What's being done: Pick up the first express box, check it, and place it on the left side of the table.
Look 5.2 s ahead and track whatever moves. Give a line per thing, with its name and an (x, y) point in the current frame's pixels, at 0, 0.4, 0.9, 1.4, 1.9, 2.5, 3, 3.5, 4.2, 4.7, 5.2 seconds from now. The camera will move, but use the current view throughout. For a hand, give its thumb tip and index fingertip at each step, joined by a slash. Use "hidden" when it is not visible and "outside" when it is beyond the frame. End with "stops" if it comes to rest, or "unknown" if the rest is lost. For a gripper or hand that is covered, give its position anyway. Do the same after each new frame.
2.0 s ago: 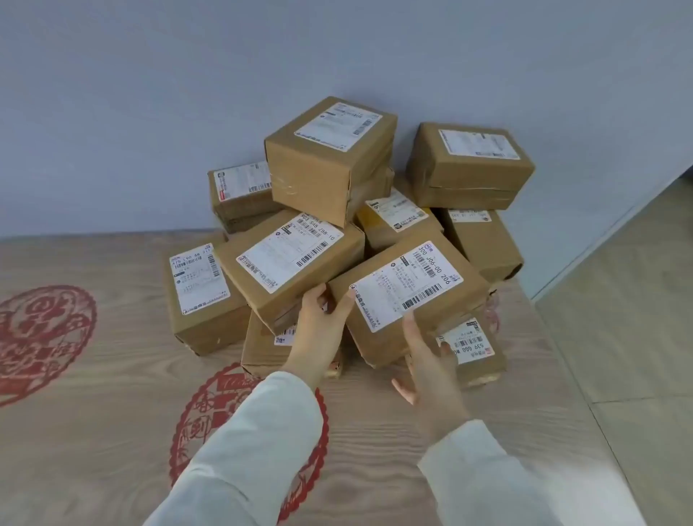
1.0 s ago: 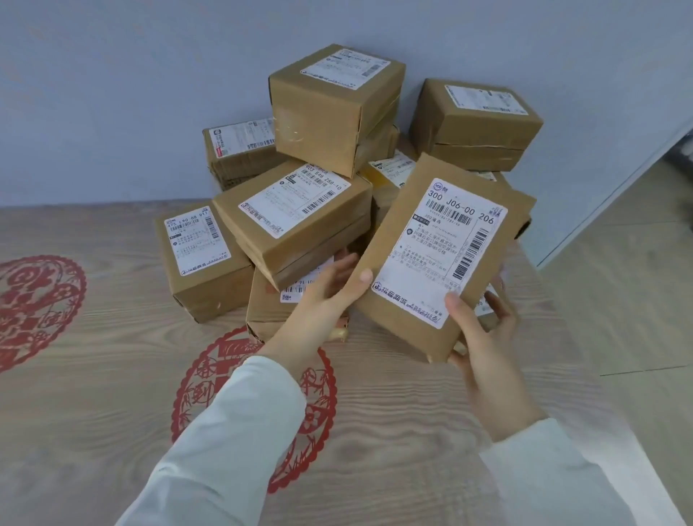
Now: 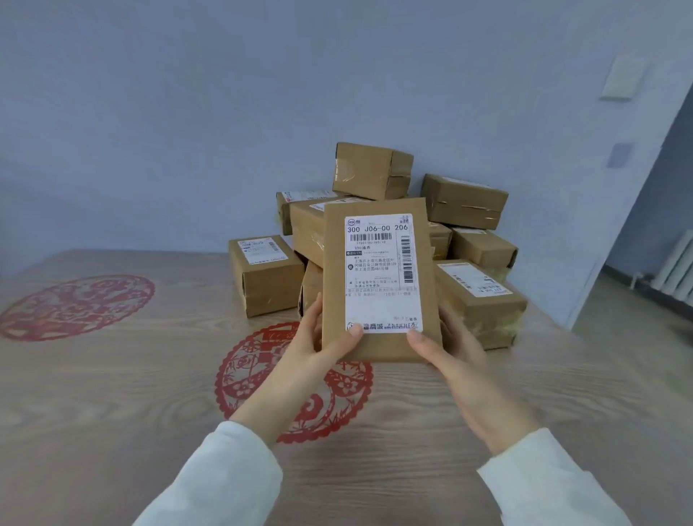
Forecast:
brown cardboard express box with white shipping label: (380, 279) (354, 303) (356, 328) (346, 328) (347, 335) (362, 330) (362, 314) (369, 331) (371, 335) (368, 322) (364, 326)
left hand: (365, 321)/(333, 285) (349, 371)/(306, 307) (347, 373)/(301, 311) (330, 348)/(302, 312) (335, 347)/(297, 307) (339, 351)/(313, 322) (329, 327)/(320, 316) (343, 353)/(305, 299) (346, 362)/(312, 301) (350, 349)/(315, 310) (351, 373)/(310, 294)
right hand: (396, 333)/(417, 285) (379, 378)/(398, 304) (377, 384)/(400, 322) (375, 352)/(389, 319) (366, 359)/(393, 306) (391, 348)/(395, 306) (393, 353)/(395, 310) (399, 357)/(398, 308) (401, 363)/(408, 311) (383, 359)/(412, 313) (379, 374)/(413, 310)

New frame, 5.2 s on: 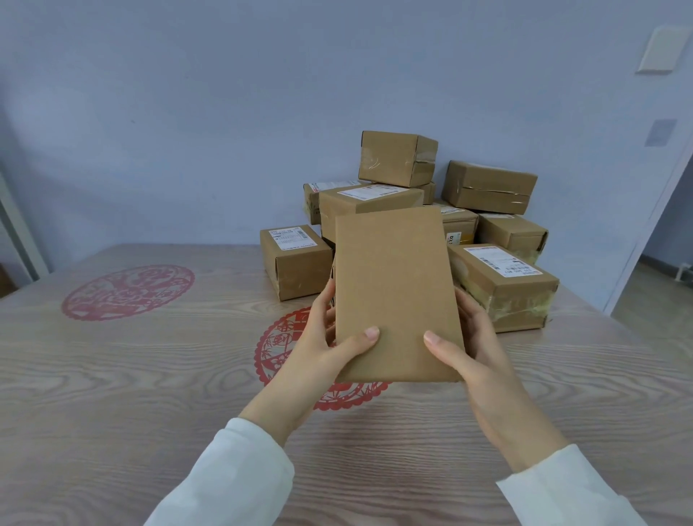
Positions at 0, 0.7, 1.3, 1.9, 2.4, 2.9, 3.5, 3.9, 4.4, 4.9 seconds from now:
brown cardboard express box with white shipping label: (396, 295) (393, 317) (391, 314) (396, 310) (398, 295) (395, 314) (397, 319) (395, 300) (390, 292) (390, 304)
left hand: (386, 334)/(344, 269) (379, 328)/(339, 274) (376, 319)/(337, 272) (371, 311)/(349, 288) (369, 310)/(355, 287) (373, 308)/(338, 264) (378, 322)/(350, 270) (402, 337)/(325, 268) (385, 330)/(342, 268) (376, 338)/(341, 275)
right hand: (412, 338)/(442, 282) (425, 335)/(436, 293) (415, 327)/(434, 285) (422, 327)/(434, 287) (438, 309)/(436, 293) (430, 329)/(433, 289) (424, 332)/(444, 273) (444, 316)/(444, 285) (414, 342)/(421, 293) (405, 336)/(431, 283)

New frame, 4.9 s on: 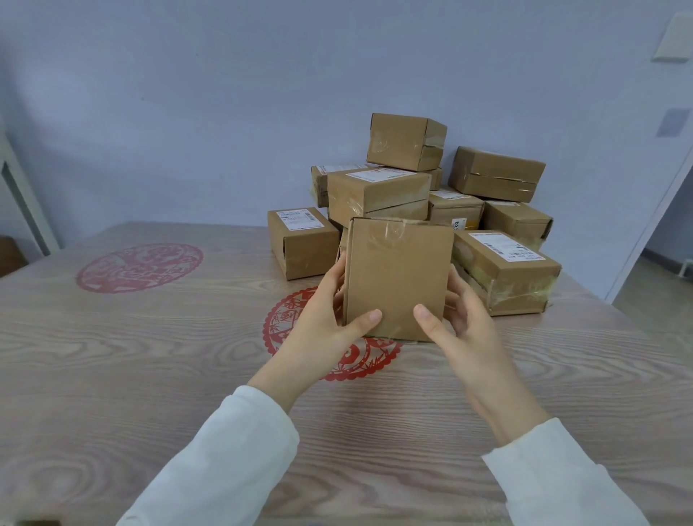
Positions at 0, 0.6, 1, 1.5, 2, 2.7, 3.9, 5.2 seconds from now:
brown cardboard express box with white shipping label: (397, 279) (399, 275) (397, 270) (397, 254) (410, 279) (414, 285) (411, 273) (413, 289)
left hand: (383, 310)/(350, 251) (382, 297)/(357, 257) (363, 269)/(357, 267) (383, 293)/(355, 249) (400, 318)/(354, 248) (387, 303)/(362, 254) (379, 255)/(373, 265) (396, 310)/(371, 253)
right hand: (411, 307)/(437, 261) (423, 308)/(423, 289) (425, 308)/(424, 289) (418, 313)/(427, 281) (426, 307)/(427, 276) (435, 310)/(432, 285) (426, 310)/(433, 272) (430, 318)/(442, 267)

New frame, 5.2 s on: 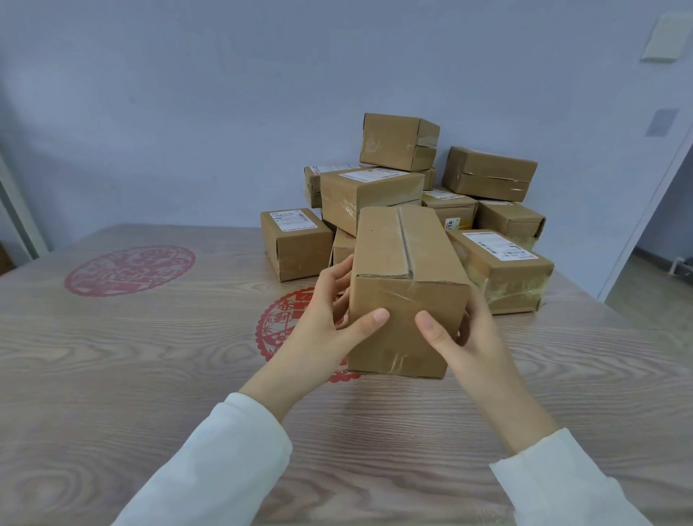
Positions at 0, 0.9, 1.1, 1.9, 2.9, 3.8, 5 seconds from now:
brown cardboard express box with white shipping label: (406, 290) (401, 270) (401, 268) (402, 282) (394, 296) (399, 297) (378, 310)
left hand: (388, 311)/(363, 253) (397, 305)/(358, 250) (396, 315)/(360, 259) (391, 317)/(354, 260) (391, 289)/(355, 264) (384, 273)/(353, 240) (388, 269)/(375, 233)
right hand: (422, 318)/(434, 266) (409, 309)/(441, 257) (417, 322)/(435, 263) (418, 316)/(434, 267) (410, 308)/(433, 266) (420, 295)/(441, 251) (422, 293)/(434, 247)

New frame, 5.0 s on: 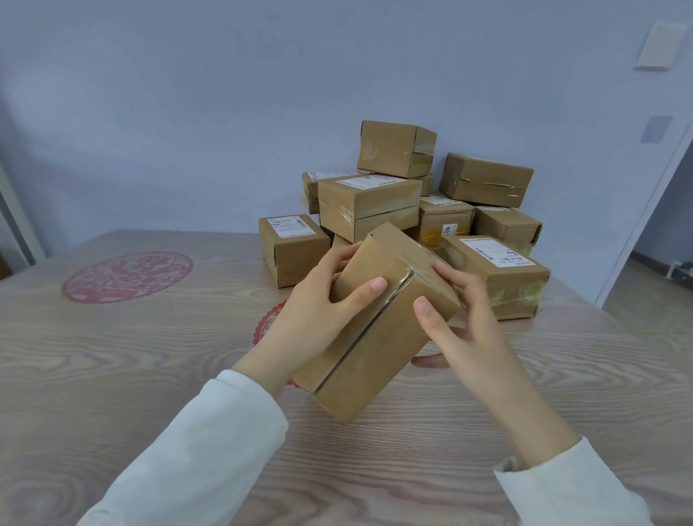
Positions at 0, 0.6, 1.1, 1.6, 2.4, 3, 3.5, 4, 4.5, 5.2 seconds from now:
brown cardboard express box with white shipping label: (374, 320) (384, 323) (383, 321) (387, 331) (383, 289) (386, 294) (386, 310) stops
left hand: (384, 279)/(371, 243) (361, 315)/(350, 284) (336, 329)/(337, 304) (333, 321)/(341, 303) (323, 263)/(315, 274) (332, 280)/(315, 291) (332, 290)/(319, 295) (332, 295)/(318, 298) (329, 295)/(316, 299) (337, 310)/(324, 313)
right hand: (417, 303)/(429, 257) (450, 289)/(448, 293) (455, 292)/(451, 316) (450, 308)/(447, 339) (412, 241)/(419, 233) (367, 253)/(385, 243) (355, 286)/(373, 278) (358, 283)/(373, 282) (359, 290)/(372, 283) (421, 347)/(439, 323)

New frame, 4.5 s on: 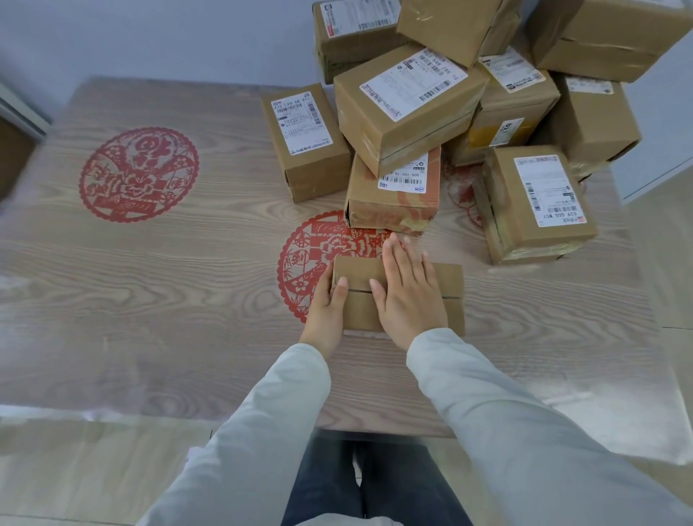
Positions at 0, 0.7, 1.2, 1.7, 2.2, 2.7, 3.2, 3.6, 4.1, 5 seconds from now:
brown cardboard express box with white shipping label: (397, 296) (396, 298) (398, 316) (400, 313) (401, 314) (400, 315) (400, 313) (400, 320) (398, 314) (293, 268)
left hand: (344, 277)/(332, 261) (349, 318)/(338, 290) (350, 302)/(347, 293) (351, 297)/(346, 282) (349, 302)/(344, 285) (350, 300)/(342, 283) (348, 312)/(329, 292) (382, 367)/(329, 371) (476, 344)/(412, 346) (316, 325)/(289, 307)
right hand: (374, 276)/(390, 247) (421, 340)/(447, 301) (440, 293)/(443, 313) (394, 302)/(402, 269) (393, 303)/(403, 268) (390, 304)/(401, 269) (395, 288)/(405, 253) (451, 279)/(447, 258) (454, 287)/(441, 276) (352, 273)/(357, 268)

